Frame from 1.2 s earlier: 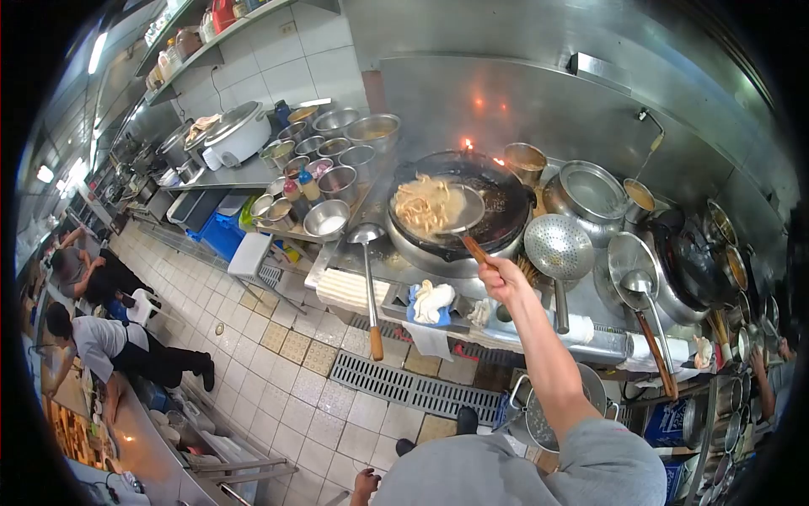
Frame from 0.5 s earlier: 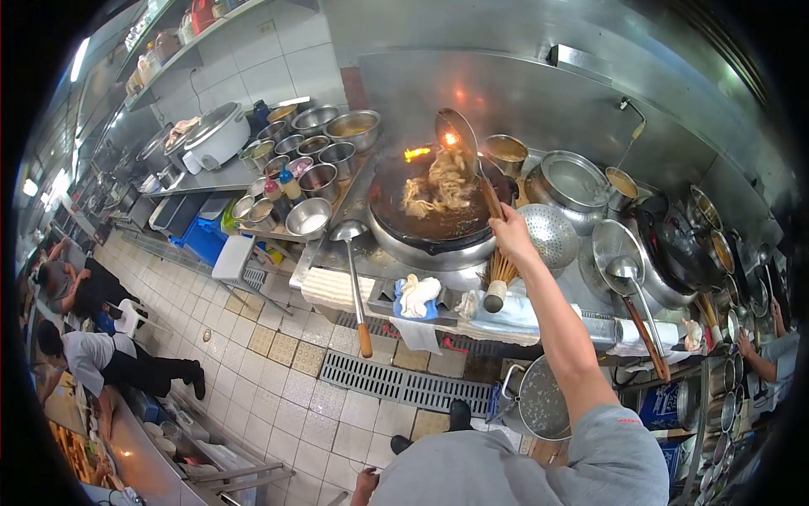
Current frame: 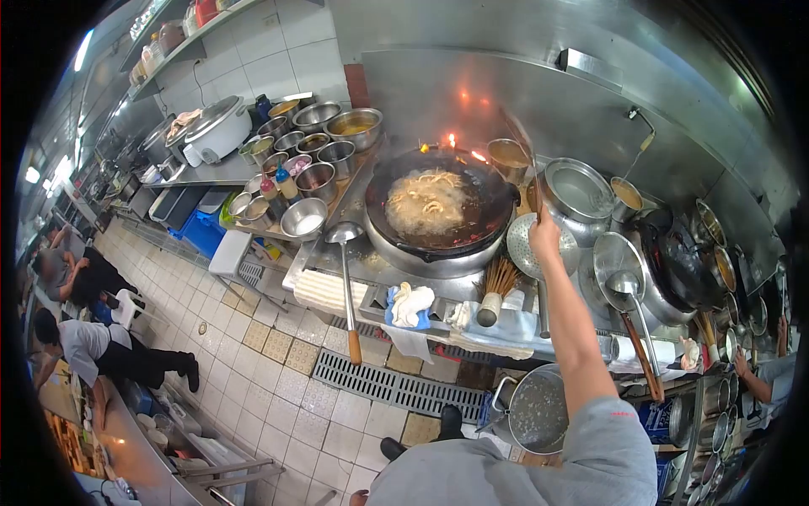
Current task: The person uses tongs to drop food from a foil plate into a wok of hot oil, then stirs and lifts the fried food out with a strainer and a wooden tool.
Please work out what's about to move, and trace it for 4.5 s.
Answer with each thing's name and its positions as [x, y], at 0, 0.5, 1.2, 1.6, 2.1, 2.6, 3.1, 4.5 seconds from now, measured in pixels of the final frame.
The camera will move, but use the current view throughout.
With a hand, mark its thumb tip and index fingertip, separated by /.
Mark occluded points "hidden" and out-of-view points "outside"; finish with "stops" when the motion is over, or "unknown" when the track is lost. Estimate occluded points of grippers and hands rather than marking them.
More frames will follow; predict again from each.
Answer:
wire mesh strainer with wooden handle: [527, 157] [488, 181] [419, 197] [427, 243] [486, 176] [446, 224] [434, 212] [595, 244]
batch of golden fried food strips: [427, 200] [427, 200] [427, 200] [427, 200] [427, 200] [413, 210] [414, 190] [546, 256]
left hand: [367, 483]/[363, 479] [367, 481]/[363, 476] [366, 486]/[361, 480] [363, 481]/[356, 469] [363, 478]/[356, 465] [367, 479]/[361, 469] [360, 493]/[354, 484] [358, 459]/[357, 447]
right hand: [537, 222]/[541, 205] [515, 237]/[514, 229] [505, 274]/[501, 245] [533, 336]/[527, 302] [519, 273]/[526, 254] [467, 267]/[463, 272] [461, 252]/[458, 263] [596, 332]/[605, 316]

